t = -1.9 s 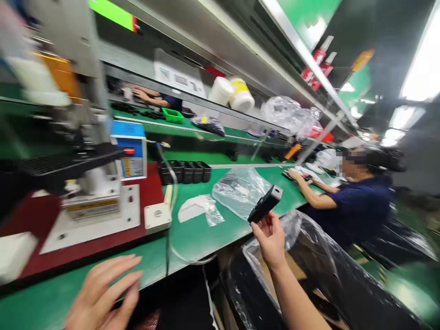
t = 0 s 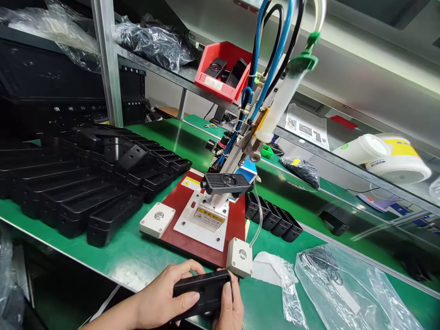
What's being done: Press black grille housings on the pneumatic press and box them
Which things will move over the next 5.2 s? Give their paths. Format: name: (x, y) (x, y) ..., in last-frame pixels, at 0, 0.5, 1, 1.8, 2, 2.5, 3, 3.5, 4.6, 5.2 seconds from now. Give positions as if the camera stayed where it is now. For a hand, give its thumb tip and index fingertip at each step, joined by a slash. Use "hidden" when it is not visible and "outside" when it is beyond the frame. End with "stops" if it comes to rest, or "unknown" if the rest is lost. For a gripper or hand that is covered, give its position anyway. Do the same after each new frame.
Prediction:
black plastic housing: (201, 292) (203, 291) (234, 242) (228, 179) stops
left hand: (201, 298)/(203, 282) (187, 322)/(200, 268) (226, 270)/(217, 231) (226, 172)/(219, 168) (223, 167)/(222, 165) (220, 165)/(228, 164) (220, 165)/(228, 163) (218, 165)/(227, 163) (220, 162)/(230, 165) (221, 161)/(230, 167)
right hand: (227, 280)/(219, 273) (226, 285)/(223, 267) (258, 237)/(258, 217) (249, 172)/(238, 167) (250, 175)/(241, 172) (250, 176)/(237, 169) (253, 180)/(240, 170) (251, 179)/(240, 170) (242, 173)/(233, 168) (240, 170)/(233, 167)

